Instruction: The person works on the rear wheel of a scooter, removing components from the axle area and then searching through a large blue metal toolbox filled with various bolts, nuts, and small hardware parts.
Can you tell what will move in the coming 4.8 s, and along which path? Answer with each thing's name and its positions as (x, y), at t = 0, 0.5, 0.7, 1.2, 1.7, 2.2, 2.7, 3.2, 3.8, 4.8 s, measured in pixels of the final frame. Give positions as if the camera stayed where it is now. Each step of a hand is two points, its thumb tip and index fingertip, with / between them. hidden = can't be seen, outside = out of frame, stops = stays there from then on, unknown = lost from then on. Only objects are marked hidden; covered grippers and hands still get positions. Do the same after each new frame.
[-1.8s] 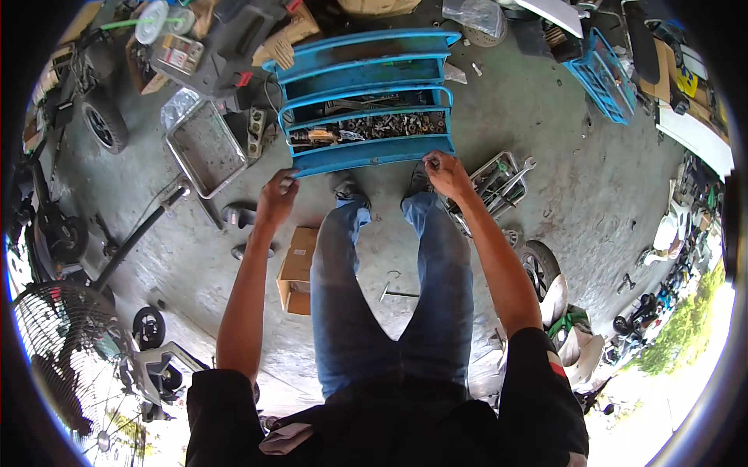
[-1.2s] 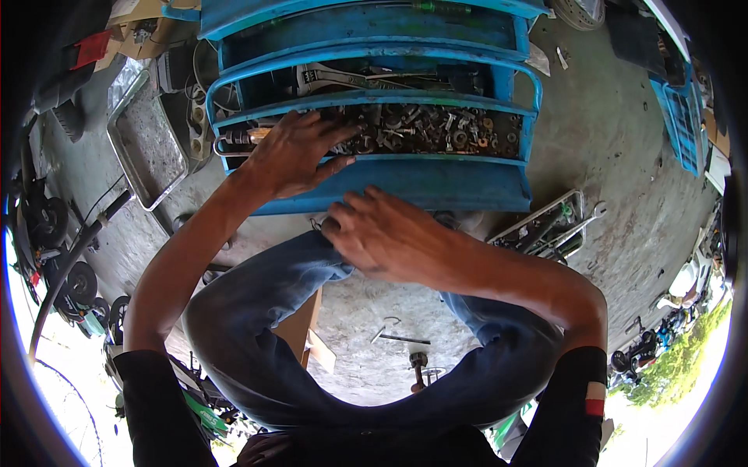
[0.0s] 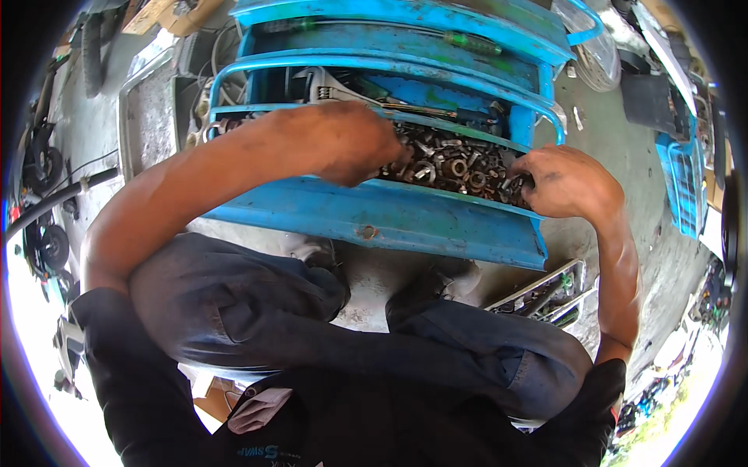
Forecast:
left hand: (369, 159)/(387, 153) (384, 154)/(429, 147) (375, 153)/(428, 152) (357, 153)/(393, 139) (362, 150)/(418, 134) (361, 156)/(408, 134) (354, 165)/(396, 136) (354, 161)/(392, 135) (357, 163)/(394, 136) (353, 161)/(398, 135)
right hand: (534, 187)/(517, 173) (509, 212)/(478, 182) (522, 203)/(493, 180) (533, 192)/(516, 179) (535, 187)/(513, 171) (518, 186)/(481, 154) (524, 208)/(498, 165) (513, 201)/(484, 155) (518, 181)/(498, 154) (561, 181)/(537, 169)

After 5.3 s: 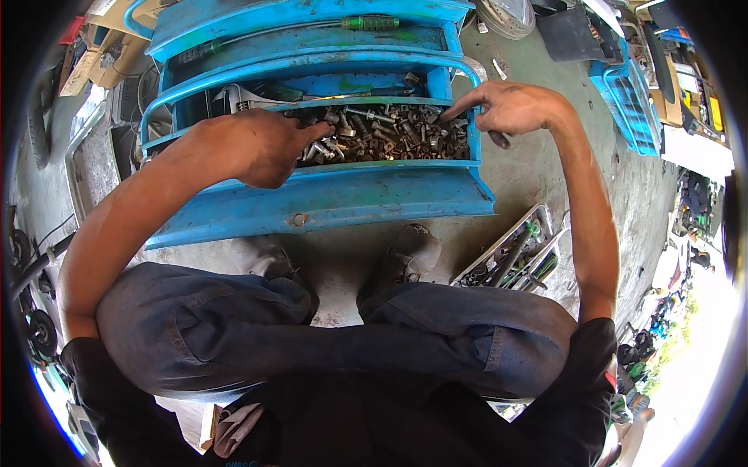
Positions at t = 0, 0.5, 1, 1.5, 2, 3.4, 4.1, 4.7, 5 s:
left hand: (279, 162)/(313, 128) (281, 164)/(317, 127) (273, 157)/(324, 124) (278, 162)/(318, 128) (278, 160)/(321, 126) (258, 185)/(281, 141) (219, 198)/(251, 155) (213, 206)/(215, 171) (210, 226)/(209, 177)
right hand: (490, 130)/(467, 130) (484, 139)/(462, 131) (483, 140)/(454, 126) (471, 141)/(441, 123) (467, 125)/(442, 117) (421, 160)/(423, 150) (410, 158)/(382, 147) (318, 190)/(302, 154) (376, 181)/(361, 152)

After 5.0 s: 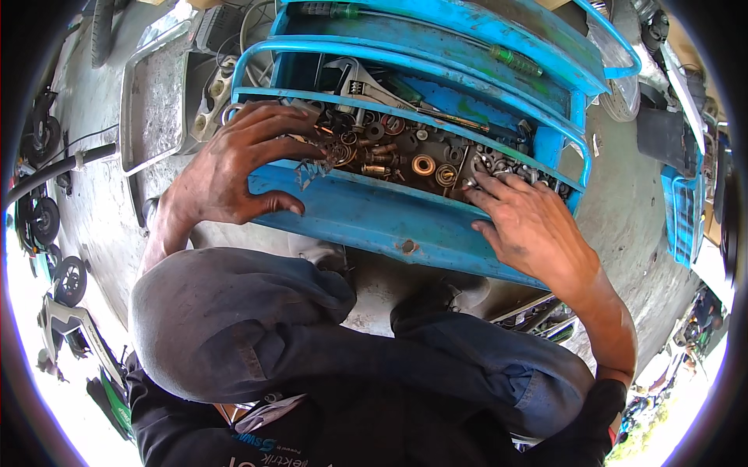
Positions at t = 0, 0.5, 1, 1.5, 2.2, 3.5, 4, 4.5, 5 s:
metal padlock: (302, 110) (302, 110) (308, 118) (357, 125) (446, 145) hidden hidden hidden hidden
keys with black and white logo keychain: (313, 169) (382, 153) (370, 153) (452, 177) hidden hidden hidden hidden hidden
small plastic-wrapped packet: hidden hidden (315, 148) (386, 149) hidden hidden hidden hidden hidden
left hand: (296, 211)/(311, 157) (357, 158)/(386, 136) (287, 143)/(284, 99) (264, 150)/(270, 122) (238, 122)/(226, 94) (236, 124)/(250, 112) (237, 123)/(252, 113) (230, 126)/(244, 117) (230, 128)/(246, 115)
right hand: (479, 226)/(474, 191) (386, 231)/(373, 203) (391, 170)/(391, 141) (486, 195)/(493, 182) (328, 202)/(311, 150) (310, 148)/(288, 126) (346, 150)/(313, 128) (346, 150)/(305, 128) (330, 148)/(302, 123)

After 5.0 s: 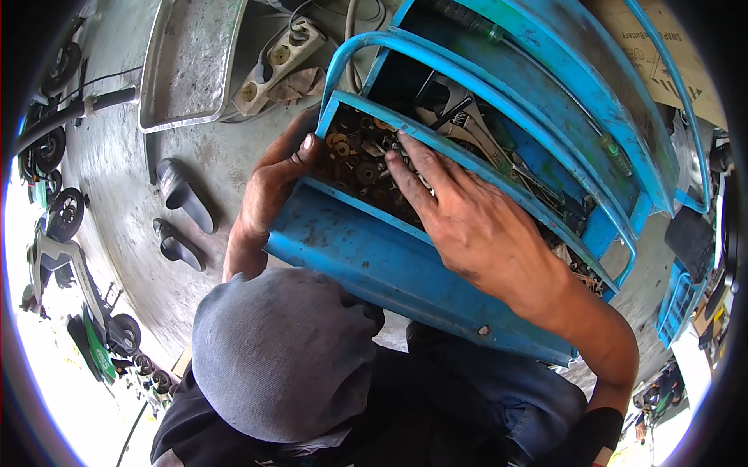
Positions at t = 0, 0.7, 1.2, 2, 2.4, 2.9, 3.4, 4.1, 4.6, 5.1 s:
metal padlock: hidden hidden hidden hidden hidden hidden hidden (549, 255) (482, 214) (460, 209)
small plastic-wrapped packet: hidden hidden hidden hidden hidden hidden hidden (561, 273) (549, 262) (553, 266)
left hand: (310, 132)/(326, 110) (309, 128)/(319, 104) (316, 129)/(327, 98) (382, 184)/(411, 191) (404, 182)/(444, 204) (395, 177)/(428, 169) (430, 207)/(467, 216) (456, 214)/(490, 217) (397, 205)/(415, 187) (389, 199)/(406, 189)
right hand: (437, 205)/(410, 159) (464, 230)/(446, 201) (508, 268)/(494, 241) (529, 274)/(514, 251) (528, 261)/(511, 250) (528, 260)/(511, 248) (537, 263)/(519, 252) (548, 286)/(542, 276) (537, 277)/(535, 266) (559, 278)/(560, 263)

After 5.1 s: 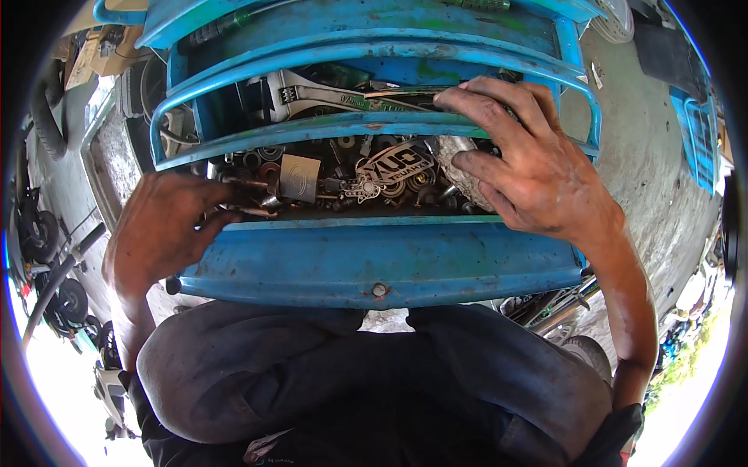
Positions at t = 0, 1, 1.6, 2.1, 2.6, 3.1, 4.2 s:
metal padlock: (297, 179) hidden (228, 172) stops
keys with black and white logo keychain: (389, 168) (345, 180) hidden hidden hidden (339, 183) (339, 183)
left hand: (228, 212)/(237, 195) (316, 218)/(301, 196) (354, 210)/(365, 193) (376, 149)/(381, 126) (378, 174)/(387, 153) (386, 198)/(402, 173) (398, 245)/(406, 213)
right hand: (487, 178)/(465, 160) (441, 237)/(431, 204) (491, 206)/(489, 185) (492, 206)/(492, 187) (508, 200)/(512, 181) (505, 199)/(507, 180) (511, 195)/(511, 174)

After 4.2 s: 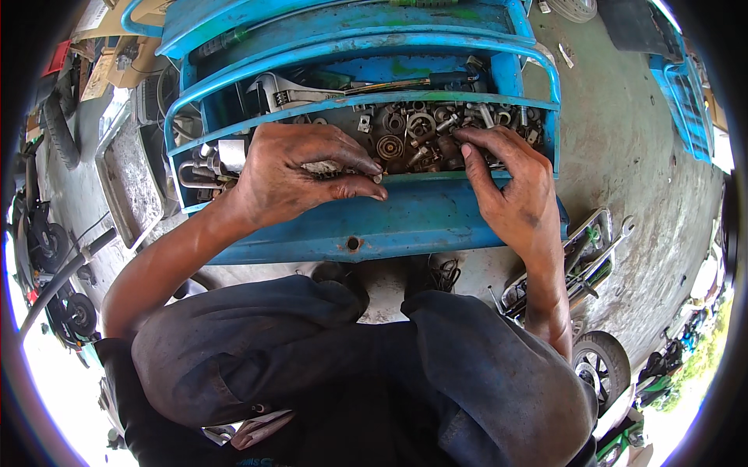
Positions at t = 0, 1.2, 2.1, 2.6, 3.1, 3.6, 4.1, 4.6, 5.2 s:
left hand: (368, 200)/(371, 168) (344, 152)/(371, 123) (357, 151)/(396, 144) (365, 148)/(426, 175) (369, 150)/(394, 157) (382, 155)/(410, 153) (384, 142)/(419, 141) (359, 142)/(407, 132) (361, 147)/(403, 141)
right hand: (472, 151)/(469, 132) (415, 173)/(431, 159) (524, 168)/(501, 150) (516, 165)/(495, 148) (506, 156)/(493, 140) (528, 159)/(525, 145) (468, 185)/(453, 160) (477, 171)/(471, 140) (499, 152)/(486, 125)

